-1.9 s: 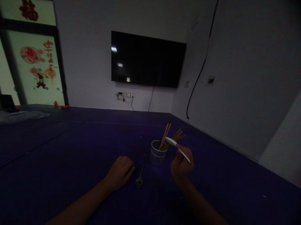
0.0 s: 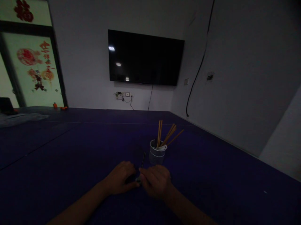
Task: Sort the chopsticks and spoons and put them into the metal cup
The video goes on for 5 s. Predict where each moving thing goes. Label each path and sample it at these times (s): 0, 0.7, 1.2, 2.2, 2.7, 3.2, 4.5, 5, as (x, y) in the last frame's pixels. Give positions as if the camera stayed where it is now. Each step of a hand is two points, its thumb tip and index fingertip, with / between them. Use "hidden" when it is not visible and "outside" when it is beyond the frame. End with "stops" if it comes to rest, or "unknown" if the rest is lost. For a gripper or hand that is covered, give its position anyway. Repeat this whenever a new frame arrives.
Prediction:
right hand: (142, 176)/(139, 172) (134, 180)/(138, 186) (138, 171)/(142, 177) (138, 175)/(140, 177) (138, 174)/(138, 170) (137, 175)/(138, 171) (138, 174)/(137, 173) (138, 175)/(137, 175)

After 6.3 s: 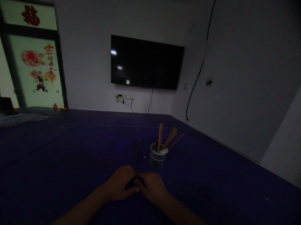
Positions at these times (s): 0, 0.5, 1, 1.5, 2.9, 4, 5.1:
long metal spoon: (137, 170) (137, 169) (136, 168) (137, 169) (137, 167) (142, 162) (164, 173)
left hand: (140, 192)/(136, 184) (141, 196)/(136, 184) (141, 199)/(136, 184) (142, 200)/(136, 184) (141, 189)/(135, 184) (134, 176)/(131, 183) (133, 173)/(130, 177)
right hand: (137, 181)/(137, 183) (137, 182)/(137, 182) (137, 179)/(135, 180) (138, 179)/(137, 181) (137, 180)/(137, 184) (136, 172)/(136, 179) (164, 176)/(156, 173)

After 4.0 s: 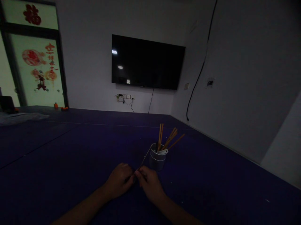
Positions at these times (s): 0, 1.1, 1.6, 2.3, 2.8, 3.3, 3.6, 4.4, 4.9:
long metal spoon: (142, 162) (164, 173) (174, 149) (163, 151) (154, 147) stops
left hand: (134, 176)/(131, 182) (133, 172)/(130, 177) (133, 173)/(130, 179) (134, 175)/(130, 180) (134, 176)/(131, 180) (134, 175)/(131, 180) (135, 177)/(132, 177) (135, 182)/(130, 183) (134, 184)/(130, 184)
right hand: (136, 171)/(136, 178) (164, 176)/(156, 173) (173, 147)/(168, 150) (163, 150)/(161, 153) (161, 151)/(160, 151) (155, 164)/(152, 158) (136, 177)/(135, 183) (130, 184)/(128, 184) (129, 187)/(129, 187)

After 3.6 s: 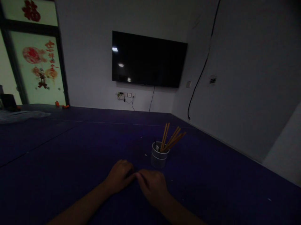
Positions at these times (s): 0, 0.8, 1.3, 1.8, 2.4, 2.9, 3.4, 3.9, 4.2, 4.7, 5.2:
left hand: (136, 174)/(133, 175) (136, 179)/(131, 180) (135, 182)/(131, 182) (132, 182)/(131, 183) (132, 181)/(131, 181) (135, 181)/(131, 181) (135, 177)/(131, 181) (134, 177)/(130, 182) (135, 177)/(131, 182) (136, 176)/(132, 181) (136, 176)/(131, 181)
right hand: (138, 175)/(137, 180) (132, 181)/(129, 181) (131, 184)/(130, 184) (131, 187)/(129, 186) (131, 189)/(129, 186) (133, 182)/(130, 185) (137, 176)/(136, 181) (138, 175)/(139, 182) (138, 174)/(139, 181) (148, 167)/(145, 167) (156, 153)/(183, 144)

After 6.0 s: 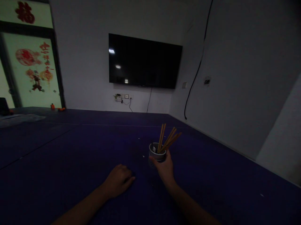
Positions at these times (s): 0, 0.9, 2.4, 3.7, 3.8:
white ceramic spoon: (154, 149) (136, 170) hidden hidden hidden
metal cup: (157, 156) (140, 167) (139, 170) stops
bunch of wooden chopsticks: (166, 140) (146, 150) (137, 148) (139, 147) (136, 144)
left hand: (134, 177)/(129, 183) (144, 179)/(135, 143) (145, 165)/(142, 150) (146, 158)/(146, 154) (144, 151)/(146, 151)
right hand: (152, 156)/(163, 146) (134, 178)/(139, 158) (133, 181)/(145, 153) stops

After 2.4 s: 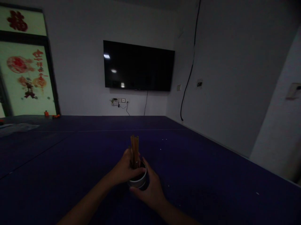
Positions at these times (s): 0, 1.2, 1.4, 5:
bunch of wooden chopsticks: (135, 154) (137, 153) (133, 150) (87, 165)
left hand: (144, 171)/(140, 156) (144, 164)/(144, 159) (142, 157)/(144, 157) (91, 150)/(87, 155)

